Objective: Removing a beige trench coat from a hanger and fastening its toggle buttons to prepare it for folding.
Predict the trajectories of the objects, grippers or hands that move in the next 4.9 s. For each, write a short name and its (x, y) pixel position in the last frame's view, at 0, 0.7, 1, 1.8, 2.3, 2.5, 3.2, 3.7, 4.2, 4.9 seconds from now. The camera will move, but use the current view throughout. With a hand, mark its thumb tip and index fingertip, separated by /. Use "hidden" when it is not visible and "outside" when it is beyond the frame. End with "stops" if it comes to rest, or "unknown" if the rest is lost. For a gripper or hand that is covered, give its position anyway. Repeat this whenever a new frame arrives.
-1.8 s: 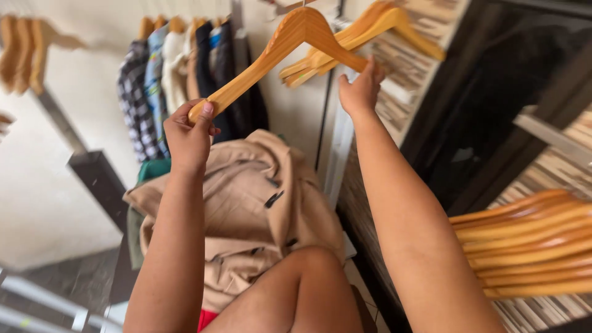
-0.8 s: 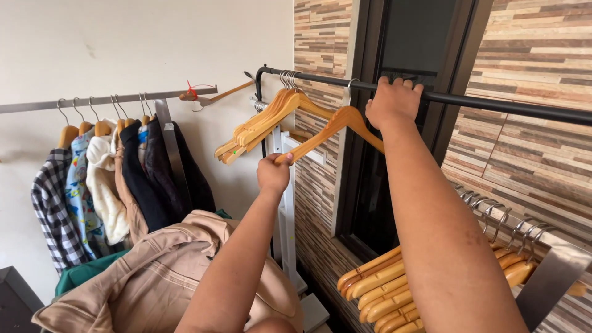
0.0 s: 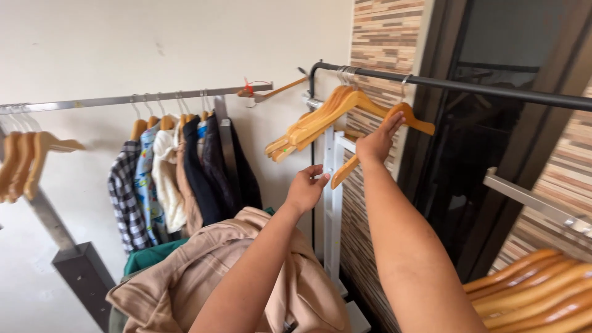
wooden clothes hanger: (400, 114) (359, 103) (274, 172) stops
beige toggle coat: (222, 277) (222, 277) (222, 277) (219, 296) (209, 305) (212, 314) (187, 322) (176, 296) (200, 284) (142, 310)
left hand: (327, 175)/(321, 168) (267, 186)/(260, 179) (234, 253)/(224, 235) (170, 311)/(138, 328) (187, 332)/outside outside (159, 317)/(160, 332) (169, 292)/(148, 287) (161, 308)/(161, 312) (120, 314)/(112, 299)
right hand: (367, 141)/(401, 112) (319, 147)/(324, 132) (259, 194)/(261, 182) (265, 246)/(270, 240) (279, 263)/(300, 236) (274, 265)/(296, 239) (291, 213)/(296, 209) (279, 225)/(292, 217) (275, 241)/(278, 238) (255, 257)/(247, 258)

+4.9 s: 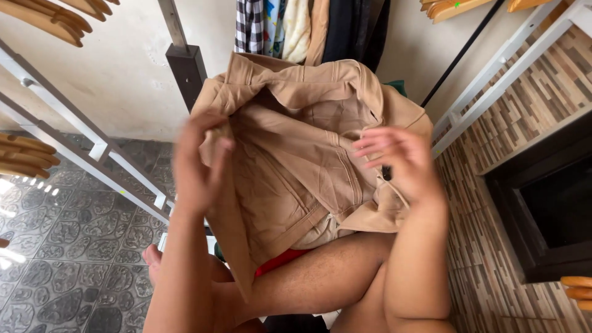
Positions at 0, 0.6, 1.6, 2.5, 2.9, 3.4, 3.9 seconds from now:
beige toggle coat: (301, 157) (315, 153) (310, 157) (323, 143) (321, 145) (326, 142) (327, 144)
left hand: (232, 135)/(224, 116) (250, 149)/(227, 142) (233, 123)/(229, 120) (253, 127)/(243, 111) (288, 161)/(279, 161) (286, 168)/(282, 167) (285, 185)/(278, 156)
right hand: (380, 136)/(363, 133) (427, 120)/(444, 114) (362, 130)/(381, 123) (365, 120)/(378, 106) (347, 146)/(350, 144) (360, 142)/(361, 136) (380, 119)/(379, 129)

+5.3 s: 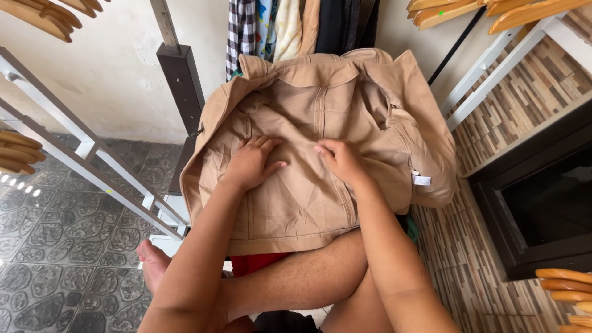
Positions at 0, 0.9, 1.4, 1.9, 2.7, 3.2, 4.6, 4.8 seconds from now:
beige toggle coat: (310, 153) (312, 155) (305, 152) (299, 149) (302, 149) (302, 152) (297, 162) (299, 161)
left hand: (285, 164)/(280, 144) (259, 147)/(238, 162) (264, 151)/(245, 164) (263, 153)/(242, 163) (228, 125)/(208, 97) (219, 131)/(215, 128) (225, 119)/(234, 128) (176, 112)/(206, 116)
right hand: (320, 148)/(315, 145) (327, 138)/(326, 135) (320, 78)/(314, 86) (314, 68)/(307, 78) (331, 134)/(339, 140) (353, 114)/(388, 99) (359, 117)/(374, 118) (416, 118)/(376, 124)

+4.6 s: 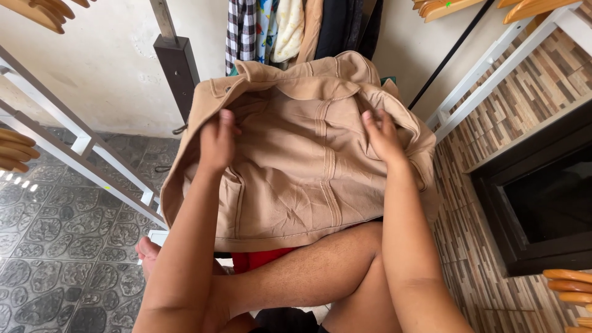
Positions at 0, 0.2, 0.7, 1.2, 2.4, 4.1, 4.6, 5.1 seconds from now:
beige toggle coat: (301, 157) (302, 157) (299, 152) (299, 137) (306, 151) (364, 146) (302, 145) (313, 144)
left hand: (228, 113)/(236, 123) (177, 106)/(207, 110) (152, 109)/(169, 74) (193, 105)/(183, 88) (279, 159)/(272, 127) (353, 149)/(334, 139) (283, 165)/(269, 148) (239, 133)/(239, 133)
right hand: (364, 111)/(378, 112) (421, 113)/(380, 118) (445, 100)/(414, 96) (432, 84)/(417, 69) (358, 122)/(372, 107) (426, 152)/(482, 165) (396, 127)/(404, 134) (407, 109)/(413, 95)

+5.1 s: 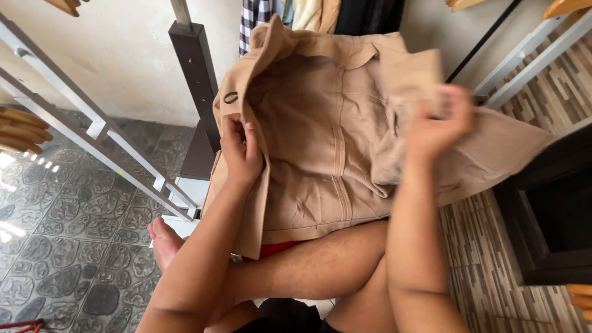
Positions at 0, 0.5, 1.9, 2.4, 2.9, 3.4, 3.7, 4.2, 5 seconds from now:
beige toggle coat: (324, 139) (317, 143) (318, 140) (311, 156) (310, 147) (314, 153) (309, 153) (313, 162) (308, 151)
left hand: (251, 125)/(251, 125) (253, 129)/(234, 119) (254, 134)/(238, 151) (242, 146)/(229, 157) (237, 150)/(229, 167) (236, 154)/(231, 170) (232, 156)/(232, 180) (236, 155)/(233, 178) (234, 153)/(237, 176)
right hand: (422, 107)/(429, 92) (424, 107)/(437, 96) (385, 158)/(394, 133) (375, 157)/(390, 139) (405, 159)/(444, 154) (413, 160)/(418, 171) (416, 174)/(412, 192) (427, 193)/(413, 210) (421, 172)/(409, 189)

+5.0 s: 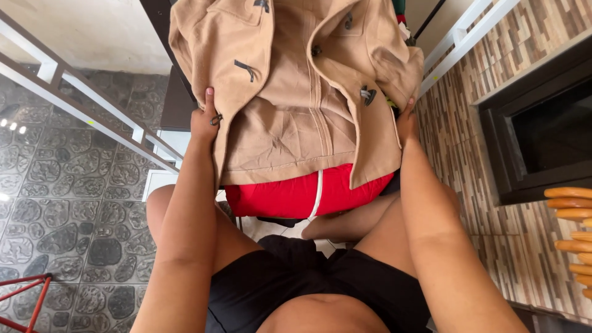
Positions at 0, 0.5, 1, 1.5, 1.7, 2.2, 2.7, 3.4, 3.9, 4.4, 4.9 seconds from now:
beige toggle coat: (291, 83) (291, 76) (300, 82) (304, 85) (302, 85) (301, 92) (301, 88) (300, 85) (309, 85) (302, 90) (302, 88)
left hand: (211, 89)/(219, 117) (208, 89)/(217, 119) (215, 89)/(222, 117) (213, 99)/(213, 120) (215, 104)/(213, 127) (219, 108)/(215, 132) (210, 102)/(189, 96) (246, 138)/(237, 136) (277, 109)/(285, 97) (231, 116)/(225, 124) (211, 110)/(212, 100)
right hand: (409, 97)/(397, 118) (413, 106)/(398, 125) (414, 110)/(397, 129) (416, 108)/(400, 127) (415, 110)/(399, 129) (414, 111)/(403, 130) (420, 107)/(449, 95) (369, 120)/(381, 125) (390, 105)/(373, 110) (363, 141)/(370, 127) (390, 117)/(391, 129)

